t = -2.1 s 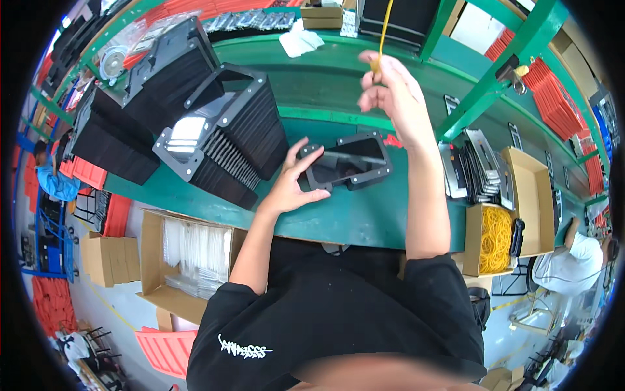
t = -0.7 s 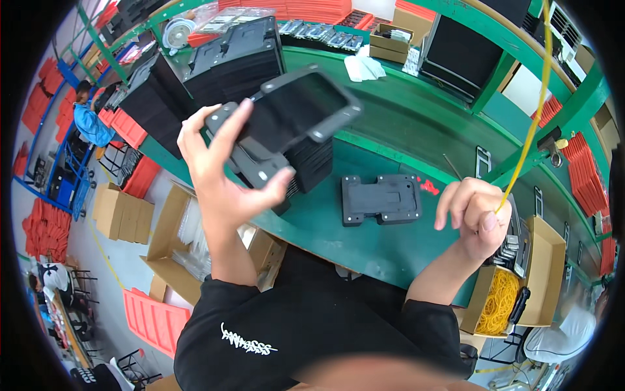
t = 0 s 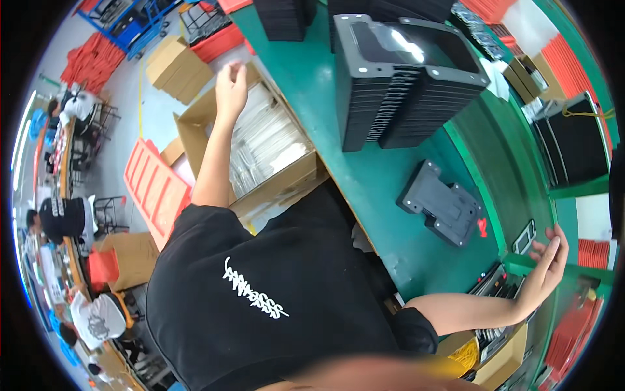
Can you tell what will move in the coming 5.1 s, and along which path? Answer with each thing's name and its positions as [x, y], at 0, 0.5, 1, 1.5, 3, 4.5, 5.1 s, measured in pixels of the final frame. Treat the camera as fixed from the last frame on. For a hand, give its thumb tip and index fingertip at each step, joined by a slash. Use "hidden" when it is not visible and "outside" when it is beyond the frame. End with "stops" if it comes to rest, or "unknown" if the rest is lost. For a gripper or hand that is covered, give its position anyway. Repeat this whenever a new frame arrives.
black plastic fixture: [440, 202] [440, 202] [440, 202] [440, 202] [443, 202] [455, 202] [455, 202]
bundle of bubble wrap bags: hidden [238, 164] [234, 163] [233, 166] [358, 235] [381, 228] [397, 244]
yellow rubber band: hidden hidden hidden hidden [357, 224] [386, 228] [393, 257]
silver phone mid-frame: [524, 237] [524, 237] [524, 237] [524, 237] [524, 237] [447, 197] [465, 210]
left hand: [244, 67]/[242, 61] [243, 156]/[232, 147] [258, 156]/[244, 147] [252, 161]/[239, 160] [347, 197]/[379, 169] [362, 208]/[387, 183] [398, 230]/[428, 198]
right hand: [557, 240]/[555, 225] [544, 232]/[542, 221] [542, 235]/[540, 224] [539, 231]/[537, 219] [422, 221]/[448, 197] [457, 204]/[461, 211] [391, 261]/[437, 226]

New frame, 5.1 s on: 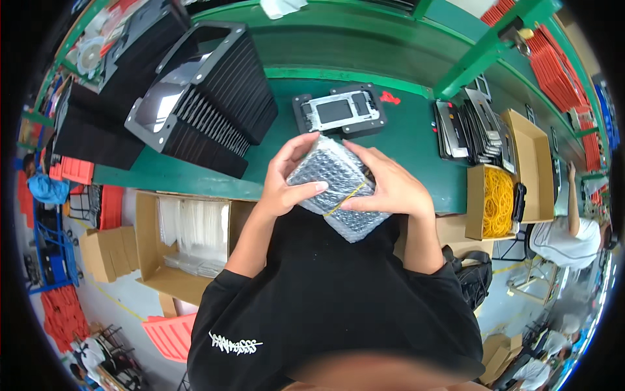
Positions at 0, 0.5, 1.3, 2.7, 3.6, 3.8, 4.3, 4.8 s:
bundle of bubble wrap bags: [339, 188] [340, 179] [324, 123] [332, 145] [387, 158] [386, 154] [401, 145] [404, 137]
yellow rubber band: [346, 198] [337, 189] [298, 97] [512, 182] hidden hidden hidden hidden
left hand: [322, 181]/[318, 136] [309, 152]/[338, 143] [278, 101]/[312, 92] [272, 121]/[307, 103] [380, 202]/[356, 112] [386, 204]/[343, 111] [387, 219]/[341, 82] [368, 200]/[352, 128]
right hand: [349, 202]/[350, 142] [362, 199]/[375, 154] [368, 253]/[383, 252] [511, 182]/[516, 183] [376, 202]/[409, 137] [386, 201]/[401, 140] [397, 206]/[413, 133] [389, 177]/[405, 123]

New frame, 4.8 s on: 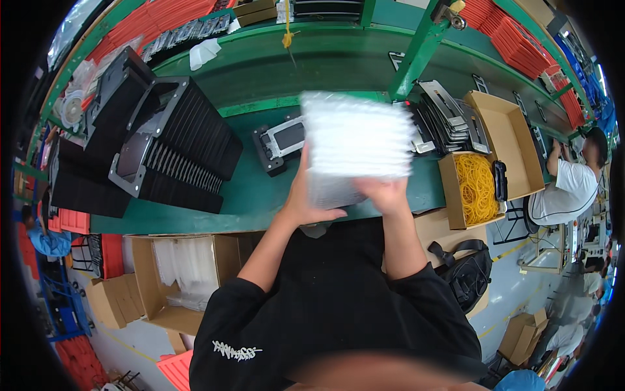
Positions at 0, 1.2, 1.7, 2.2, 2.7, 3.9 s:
bundle of bubble wrap bags: [355, 145] [392, 227] [413, 167] [418, 137] [335, 174] [180, 258]
phone screen with silver back: hidden [342, 194] hidden hidden hidden [413, 120]
left hand: [341, 213]/[313, 147] [343, 189]/[352, 177] [364, 179]/[361, 138] [341, 191]/[333, 156] [333, 215]/[312, 163] [248, 224]/[224, 203]
right hand: [341, 186]/[352, 131] [416, 199]/[382, 184] [419, 137]/[414, 139] [425, 114]/[423, 120] [386, 151]/[377, 148] [351, 165]/[344, 168]

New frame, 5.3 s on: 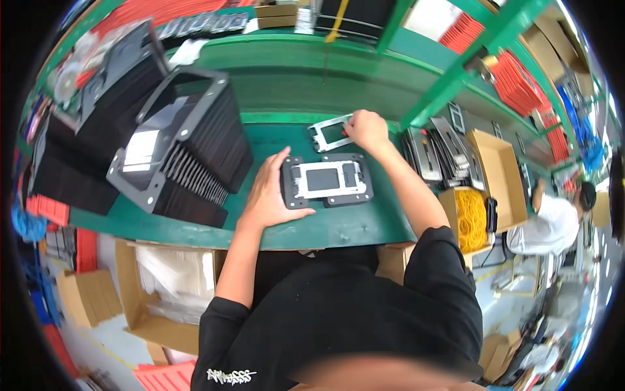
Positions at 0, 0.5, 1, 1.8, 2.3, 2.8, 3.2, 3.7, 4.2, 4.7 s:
black plastic fixture: [326, 181] [324, 187] [349, 186] stops
silver phone mid-frame: [328, 179] [335, 186] [357, 189] [357, 189] [357, 189] [357, 189] [357, 189] [357, 189] hidden hidden
phone screen with silver back: [424, 154] [421, 158] [336, 211] [336, 233] [301, 215] [318, 199] [319, 178] [334, 172] [332, 183] [331, 182]
left hand: [309, 215]/[286, 152] [306, 221]/[274, 157] [346, 241]/[329, 194] [338, 247]/[332, 215] [277, 227]/[319, 206] [281, 200]/[322, 189] [313, 199]/[304, 157] [332, 191]/[328, 145] [324, 203]/[329, 153] [321, 203]/[326, 156]
right hand: [349, 127]/[359, 128] [417, 171]/[422, 165] [354, 206]/[352, 188] [345, 221]/[343, 220] [367, 146]/[370, 141] [339, 229]/[320, 216] [378, 148]/[370, 144] [362, 158]/[350, 153] [353, 184]/[350, 157] [350, 185]/[349, 155]

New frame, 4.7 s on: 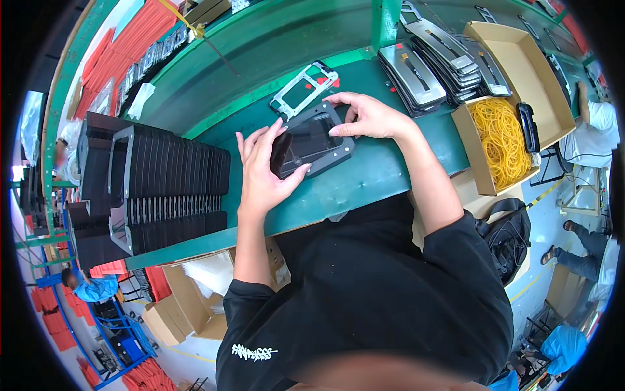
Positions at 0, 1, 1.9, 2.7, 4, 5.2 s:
metal pick on yellow elastic cord: [198, 31] [198, 31] [301, 206] [300, 202] [194, 45] [194, 45]
black plastic fixture: [312, 143] [297, 153] [296, 153] [106, 216] [117, 192] [117, 192]
black plastic fixture: hidden hidden hidden [277, 169] [302, 155] [315, 146]
silver phone mid-frame: [304, 90] [304, 90] [304, 90] [304, 90] [312, 146] [318, 144]
phone screen with silver back: [307, 142] [303, 147] [301, 147] [104, 209] [116, 195] [116, 195]
phone screen with silver back: [412, 75] [412, 75] [412, 75] [412, 75] [412, 75] [293, 171]
left hand: [304, 168]/[281, 120] [280, 180]/[272, 148] [295, 193]/[275, 150] [127, 237]/[96, 228] [305, 195]/[245, 148] [305, 202]/[276, 156]
right hand: [333, 136]/[324, 102] [336, 131]/[325, 92] [304, 206]/[312, 208] [344, 173]/[365, 191] [321, 137]/[327, 130] [310, 199]/[289, 181]

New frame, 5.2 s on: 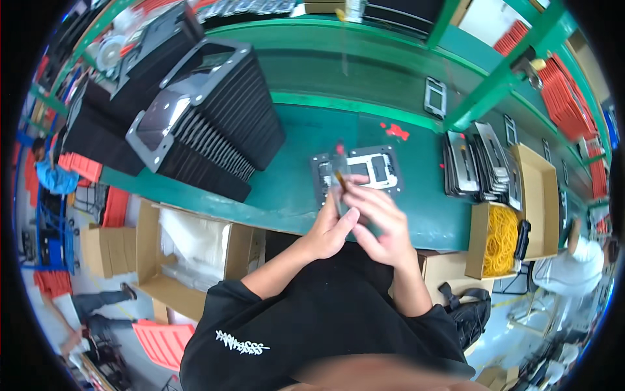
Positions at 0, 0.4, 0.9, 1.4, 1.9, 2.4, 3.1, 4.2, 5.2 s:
metal pick on yellow elastic cord: [341, 15] [341, 15] [341, 15] [341, 15] [341, 15] [341, 15] [341, 15] [341, 15] [364, 199]
black plastic fixture: [356, 173] [356, 173] [356, 173] [356, 173] [356, 173] [356, 173] [356, 173] [355, 175] [363, 157]
phone screen with silver back: [341, 186] [361, 211] [325, 175] [336, 168] [362, 165] [367, 163] [363, 169] [358, 173] [359, 150]
left hand: [354, 218]/[343, 166] [366, 239]/[366, 192] [293, 176]/[336, 164] [326, 187]/[332, 151] [346, 181]/[349, 138] [357, 181]/[362, 136] [351, 189]/[358, 149] [329, 207]/[331, 166] [337, 175]/[331, 150]
right hand: [357, 217]/[351, 194] [379, 203]/[378, 204] [406, 127]/[409, 123] [385, 183]/[374, 173] [405, 137]/[398, 134] [393, 151]/[386, 142] [385, 171]/[387, 146] [394, 152]/[391, 131] [371, 200]/[364, 209]

